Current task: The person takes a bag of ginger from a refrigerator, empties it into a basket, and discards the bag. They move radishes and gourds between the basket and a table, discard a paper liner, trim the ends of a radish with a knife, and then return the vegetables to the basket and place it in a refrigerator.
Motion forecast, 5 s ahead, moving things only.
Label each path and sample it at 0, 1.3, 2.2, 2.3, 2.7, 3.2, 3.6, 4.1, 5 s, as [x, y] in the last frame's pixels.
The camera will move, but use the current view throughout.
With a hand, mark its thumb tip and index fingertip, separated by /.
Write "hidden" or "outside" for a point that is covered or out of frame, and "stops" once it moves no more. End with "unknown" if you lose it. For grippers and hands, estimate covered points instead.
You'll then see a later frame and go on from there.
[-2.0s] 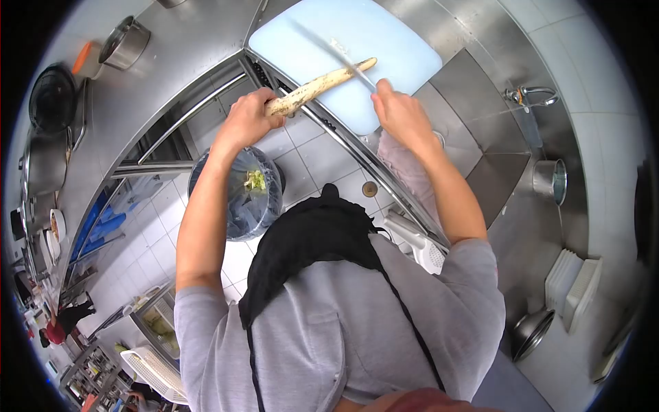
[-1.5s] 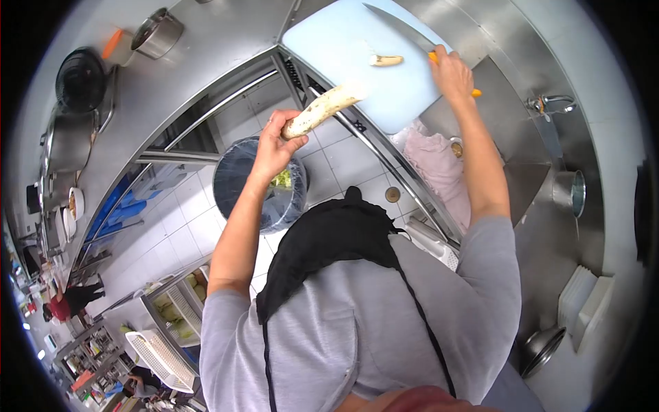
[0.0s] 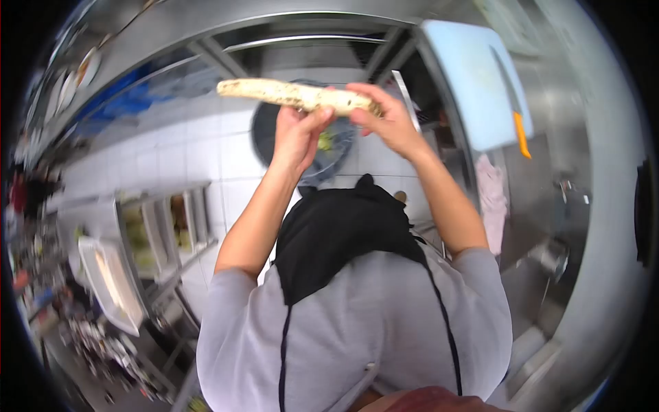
blemished white radish: [299, 97] [455, 101] [444, 118] [437, 114] [354, 134] [327, 143] [352, 135] [413, 109] [452, 77]
knife with orange handle: [512, 99] [490, 91] [506, 94] [506, 94] [506, 94] [506, 94] [506, 94] [506, 94] [498, 80]
radish crown piece: hidden [491, 96] [507, 118] [498, 116] [388, 102] hidden hidden hidden hidden
left hand: [327, 106]/[319, 89] [441, 109]/[437, 96] [439, 125]/[446, 106] [436, 125]/[445, 107] [373, 132]/[375, 118] [337, 148]/[334, 130] [369, 140]/[369, 128] [409, 126]/[403, 104] [439, 63]/[427, 50]
right hand: [359, 107]/[352, 90] [496, 122]/[499, 124] [515, 117]/[497, 100] [495, 116]/[487, 102] [377, 92]/[367, 94] [352, 145]/[340, 132] [388, 142]/[380, 132] [449, 103]/[443, 98] [512, 108]/[516, 107]

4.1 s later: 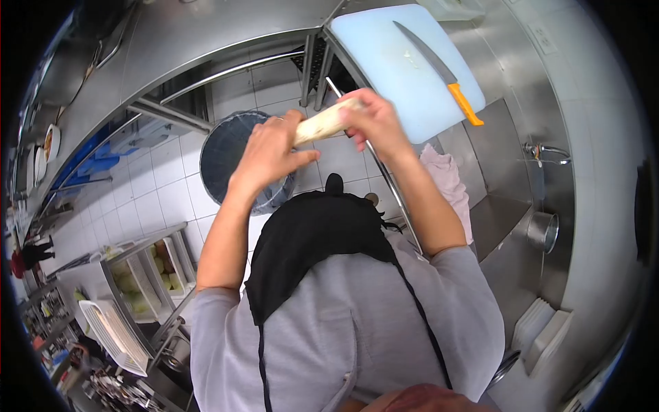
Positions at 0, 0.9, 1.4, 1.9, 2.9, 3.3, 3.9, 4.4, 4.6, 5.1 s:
blemished white radish: [319, 125] [374, 70] [364, 90] [340, 105] [262, 124] [208, 173] [242, 155] hidden hidden hidden
knife with orange handle: [443, 69] [422, 58] [414, 65] [423, 60] [417, 61] [417, 61] [417, 61] [420, 58] [453, 63] [451, 107]
diagonally cut radish chunk: hidden hidden hidden [445, 38] [343, 76] [276, 122] hidden hidden hidden hidden
left hand: [310, 148]/[299, 126] [349, 62]/[335, 51] [342, 94]/[347, 76] [318, 109]/[313, 94] [275, 125]/[263, 118] [208, 169]/[204, 165] [233, 230]/[229, 229] [240, 214]/[240, 213] [250, 181]/[251, 179] [396, 68]/[395, 56]
right hand: [344, 110]/[342, 105] [440, 85]/[447, 83] [432, 90]/[440, 87] [433, 82]/[440, 76] [361, 71]/[340, 62] [290, 119]/[268, 111] [320, 123]/[320, 120] [439, 89]/[440, 71] [457, 95]/[460, 79] [456, 132]/[455, 124]

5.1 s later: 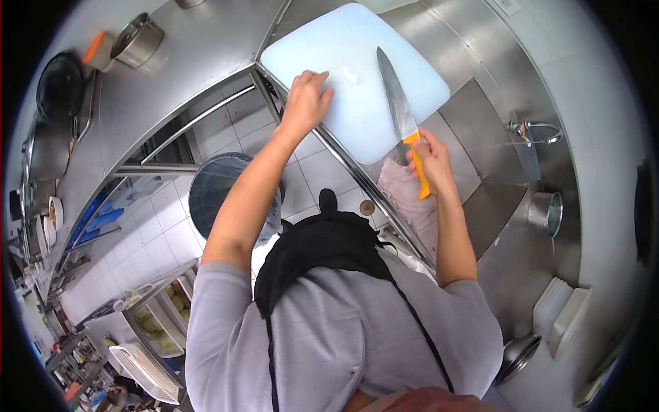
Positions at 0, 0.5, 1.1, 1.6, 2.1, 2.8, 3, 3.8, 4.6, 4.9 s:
knife with orange handle: [403, 113] [401, 122] [374, 67] stops
thick white radish: hidden hidden hidden [148, 366] [148, 366] [148, 365] [150, 362] [138, 348] [168, 283] [171, 277]
left hand: [329, 90]/[325, 77] [341, 76]/[337, 74] [226, 194]/[216, 190] [235, 287]/[239, 287] [249, 343]/[245, 338] [147, 367]/[143, 364] [151, 364]/[143, 361] [144, 357]/[140, 340] [186, 293]/[180, 281] [189, 289]/[184, 277]
right hand: [413, 140]/[413, 129] [413, 148]/[410, 139] [386, 94]/[386, 78] [312, 124]/[325, 125] [165, 273]/[168, 270] [130, 282]/[133, 283] [129, 285]/[131, 285] [118, 342]/[120, 336] [144, 272]/[142, 260] [149, 261]/[144, 249]

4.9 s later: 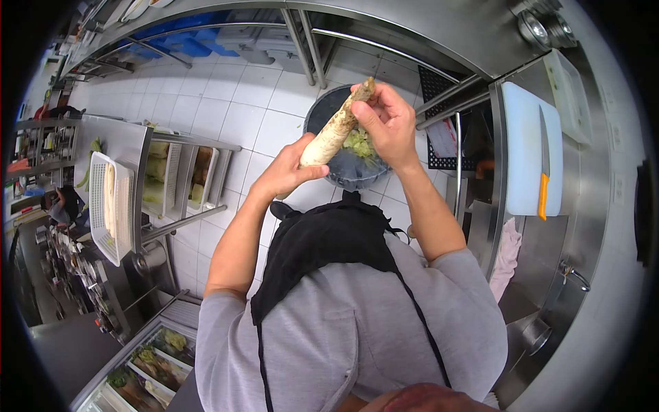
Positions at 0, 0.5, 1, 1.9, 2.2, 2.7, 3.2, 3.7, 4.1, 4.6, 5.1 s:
knife with orange handle: [545, 159] [545, 159] [546, 160] [528, 169] [553, 168] [553, 169] [553, 169] [550, 165] [551, 155] stops
thick white radish: [325, 142] [286, 151] [435, 151] [503, 147] [482, 145] [441, 118] [378, 97] [306, 128] [306, 128] [229, 153] [98, 214]
brownish radish tip piece: hidden hidden hidden [577, 202] [577, 202] [555, 190] [539, 171] hidden hidden hidden hidden
left hand: [328, 171]/[321, 154] [276, 185]/[268, 161] [414, 171]/[426, 144] [493, 153]/[506, 140] [468, 163]/[482, 143] [452, 146]/[455, 120] [364, 82]/[377, 85] [299, 113]/[317, 109] [323, 142]/[310, 114] [239, 163]/[224, 141] [108, 218]/[95, 211]
right hand: [354, 105]/[352, 89] [328, 104]/[323, 102] [535, 183]/[547, 175] [528, 192]/[530, 195] [546, 193]/[550, 191] [539, 184]/[541, 166] [489, 148]/[495, 147] [538, 178]/[548, 175] [546, 177]/[549, 168] [475, 158]/[473, 157] [311, 154]/[309, 156]

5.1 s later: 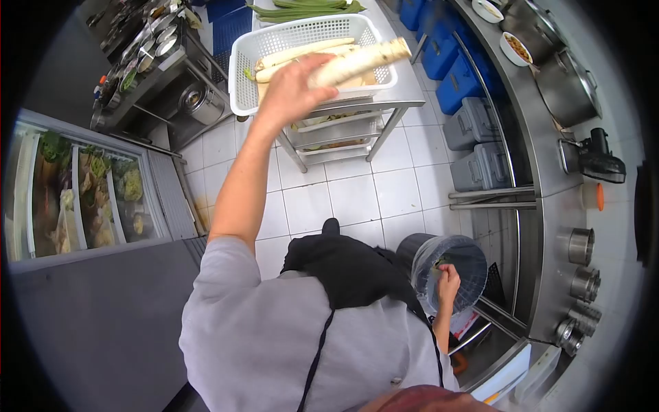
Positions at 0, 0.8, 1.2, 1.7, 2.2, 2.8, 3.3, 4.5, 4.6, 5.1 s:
thick white radish: [335, 71] [324, 92] [316, 83] stops
curved green ridge gourd: hidden [313, 13] [313, 13] [302, 18] outside [299, 57] [293, 42] [306, 51] [300, 51] [296, 47]
broad green ridge gourd: hidden hidden [304, 5] [304, 5] [304, 5] [304, 5] [304, 5] outside [301, 22] [299, 68]
left hand: [335, 93]/[331, 61] [302, 98]/[308, 81] [294, 84]/[295, 69] [286, 82]/[278, 79] [277, 78]/[270, 75] [252, 74]/[241, 52] [243, 66]/[239, 57] [262, 92]/[252, 96] [249, 78]/[245, 84] [258, 91]/[252, 76]
right hand: [447, 271]/[442, 269] [438, 92]/[432, 92] [393, 28]/[389, 29] [345, 22]/[337, 13] [346, 7]/outside [362, 69]/[353, 57] [347, 41]/[349, 34] [334, 9]/outside [339, 27]/[338, 11] [343, 61]/[337, 44]

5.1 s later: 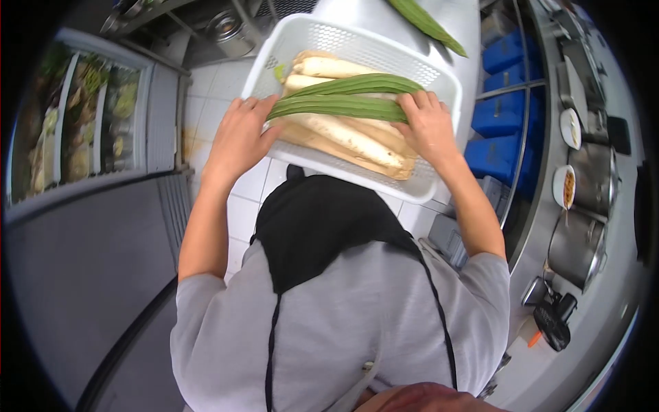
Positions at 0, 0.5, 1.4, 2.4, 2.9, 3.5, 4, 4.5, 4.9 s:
curved green ridge gourd: [350, 83] [373, 81] [347, 82] [366, 81] [379, 70] [345, 71] stops
broad green ridge gourd: [340, 106] [374, 114] [349, 108] [368, 102] [396, 91] stops
long green ridge gourd: [424, 23] [424, 23] outside [446, 41] [462, 57] [362, 89] [363, 85] [359, 88] [362, 91]
slender green ridge gourd: [423, 8] [423, 8] [423, 8] [423, 8] [423, 8] [423, 8] [423, 10] [421, 10] [440, 24]
left hand: [273, 125]/[274, 97] [296, 123]/[296, 102] [262, 123]/[255, 117] [340, 87]/[337, 74] [341, 80]/[336, 64] [291, 122]/[288, 115] [301, 127]/[296, 114] [300, 126]/[298, 108] [297, 128]/[301, 111]
right hand: [396, 124]/[404, 101] [420, 64]/[431, 67] [451, 28]/[462, 22] [450, 88]/[461, 78] [461, 102]/[477, 93] [420, 88]/[427, 68] [437, 46]/[441, 43] [430, 39]/[437, 41] [450, 56]/[457, 39]

